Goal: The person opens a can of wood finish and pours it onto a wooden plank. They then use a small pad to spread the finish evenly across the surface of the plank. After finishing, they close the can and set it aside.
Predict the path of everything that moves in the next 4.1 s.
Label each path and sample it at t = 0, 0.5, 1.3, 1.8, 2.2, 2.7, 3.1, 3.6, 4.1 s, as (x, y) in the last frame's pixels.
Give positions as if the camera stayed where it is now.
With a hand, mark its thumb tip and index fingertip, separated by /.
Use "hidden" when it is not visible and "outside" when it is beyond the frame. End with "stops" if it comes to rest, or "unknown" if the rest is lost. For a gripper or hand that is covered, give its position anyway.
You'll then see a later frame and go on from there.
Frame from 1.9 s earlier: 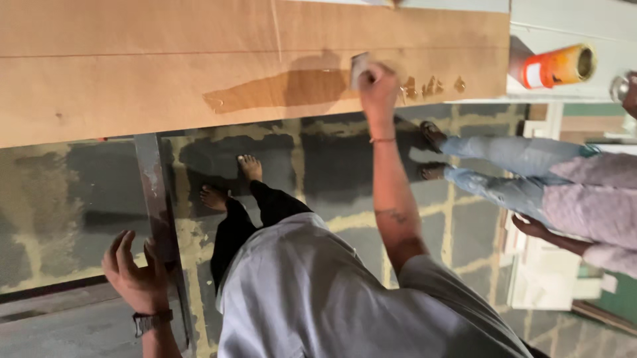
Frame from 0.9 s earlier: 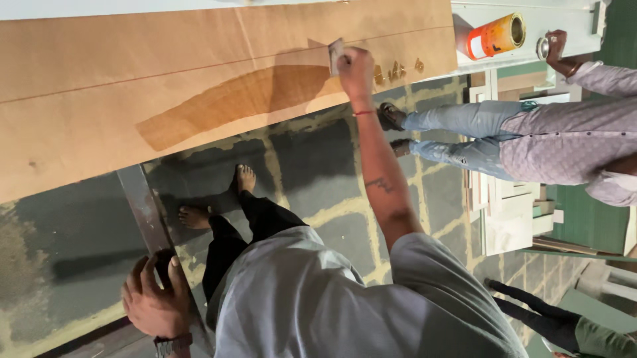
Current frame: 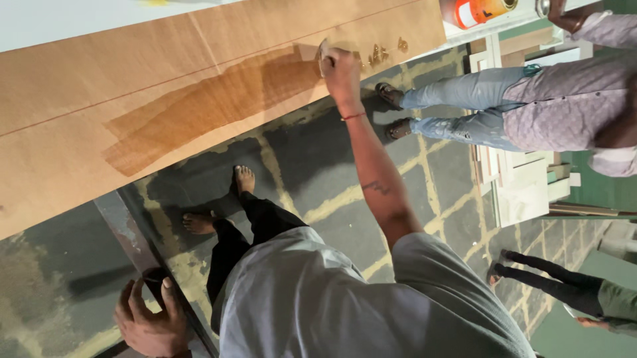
small flat spreader pad: (324, 56) (308, 44) (5, 123) outside (177, 87) outside (300, 66) (207, 65) hidden
left hand: (167, 280)/(142, 286) (166, 273)/(140, 278) (172, 270)/(142, 271) (173, 271)/(144, 269) (177, 272)/(151, 268) (170, 275)/(143, 271) (172, 273)/(155, 270) (174, 275)/(154, 271) (177, 268)/(152, 267)
right hand: (326, 52)/(326, 53) (302, 39)/(301, 39) (1, 144)/outside outside (171, 97)/(178, 96) outside (300, 57)/(297, 55) (197, 67)/(196, 57) outside

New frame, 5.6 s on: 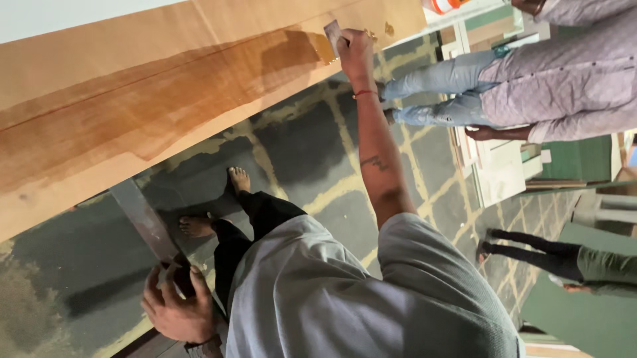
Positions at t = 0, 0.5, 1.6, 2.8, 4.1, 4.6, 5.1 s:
small flat spreader pad: (333, 36) (249, 68) (153, 130) (353, 48) (0, 193) outside outside
left hand: (190, 265)/(174, 268) (194, 267)/(176, 266) (195, 261)/(172, 260) (188, 269)/(174, 272) (197, 254)/(169, 255) stops
right hand: (336, 26)/(340, 32) (243, 81)/(244, 88) (170, 143)/(154, 134) (353, 37)/(357, 46) (11, 207)/outside outside outside

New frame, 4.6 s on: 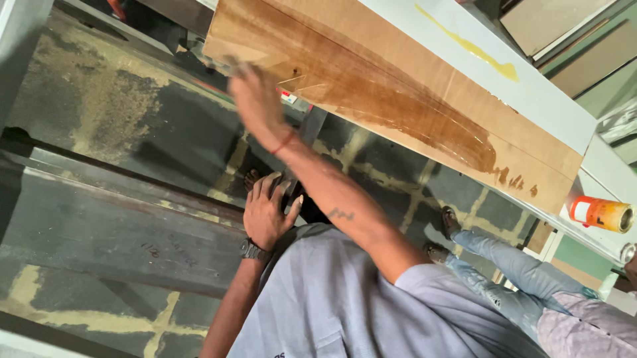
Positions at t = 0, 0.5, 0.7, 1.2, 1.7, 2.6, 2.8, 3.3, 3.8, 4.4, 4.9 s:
small flat spreader pad: (225, 66) (167, 101) (263, 27) (231, 15) (235, 83) (216, 106) (296, 38) (305, 91) (319, 141) (379, 80) (317, 59)
right hand: (240, 70)/(226, 40) (176, 102)/(178, 100) (243, 41)/(244, 38) (232, 39)/(229, 39) (241, 91)/(240, 88) (216, 96)/(214, 92) (282, 62)/(279, 62) (313, 107)/(311, 104) (340, 132)/(338, 132) (384, 105)/(382, 98) (327, 75)/(322, 67)

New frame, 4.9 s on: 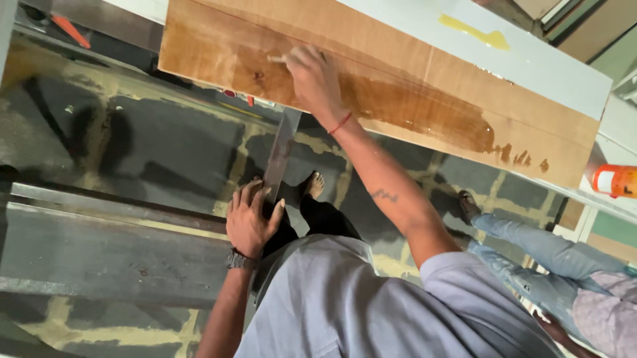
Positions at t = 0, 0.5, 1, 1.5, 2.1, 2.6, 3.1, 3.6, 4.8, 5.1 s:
small flat spreader pad: (279, 59) (370, 78) (381, 114) (393, 162) (416, 144) (405, 136) (431, 145) (450, 112) (387, 127) (332, 166)
left hand: (282, 201)/(268, 188) (282, 201)/(267, 187) (279, 202)/(267, 190) (277, 203)/(258, 183) (271, 201)/(250, 183) (270, 199)/(249, 188) (264, 202)/(242, 191) (265, 201)/(247, 189) (280, 202)/(262, 187) (282, 202)/(265, 187)
right hand: (292, 73)/(285, 65) (378, 94)/(374, 86) (388, 130)/(386, 123) (395, 158)/(391, 152) (426, 161)/(422, 150) (419, 150)/(417, 136) (431, 159)/(429, 156) (450, 114)/(451, 111) (392, 139)/(384, 126) (350, 167)/(349, 162)

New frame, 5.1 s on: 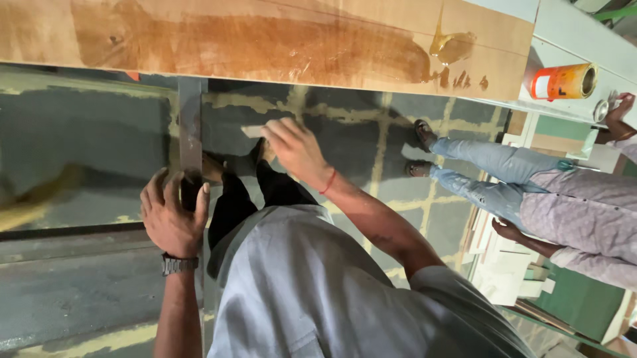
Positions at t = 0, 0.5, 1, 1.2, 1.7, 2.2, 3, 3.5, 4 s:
small flat spreader pad: (254, 130) (276, 120) (283, 90) (287, 37) (196, 60) (192, 62) (364, 129) (361, 99) (279, 60)
left hand: (206, 184)/(181, 173) (208, 184)/(183, 173) (206, 182)/(181, 173) (207, 184)/(183, 173) (206, 183)/(183, 173) (206, 183)/(182, 174) (198, 186)/(177, 181) (193, 181)/(170, 176) (198, 172)/(172, 167)
right hand: (275, 127)/(272, 122) (292, 118)/(283, 114) (263, 113)/(260, 112) (295, 54)/(292, 51) (206, 71)/(210, 64) (203, 58)/(204, 57) (375, 132)/(373, 126) (366, 125)/(365, 103) (277, 57)/(271, 57)

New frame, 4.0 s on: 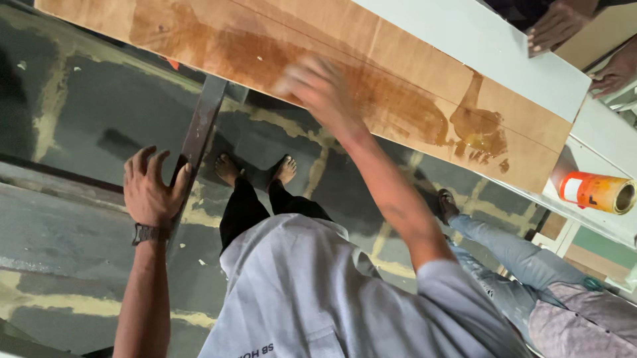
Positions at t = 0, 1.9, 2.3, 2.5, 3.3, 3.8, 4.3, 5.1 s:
small flat spreader pad: (287, 85) (486, 137) (550, 170) (540, 167) (521, 156) (500, 146) (537, 175) (516, 152)
right hand: (286, 82)/(279, 80) (488, 149)/(489, 148) (544, 176)/(546, 172) (538, 179)/(540, 171) (522, 170)/(521, 166) (502, 160)/(504, 153) (534, 189)/(536, 182) (521, 167)/(522, 163)

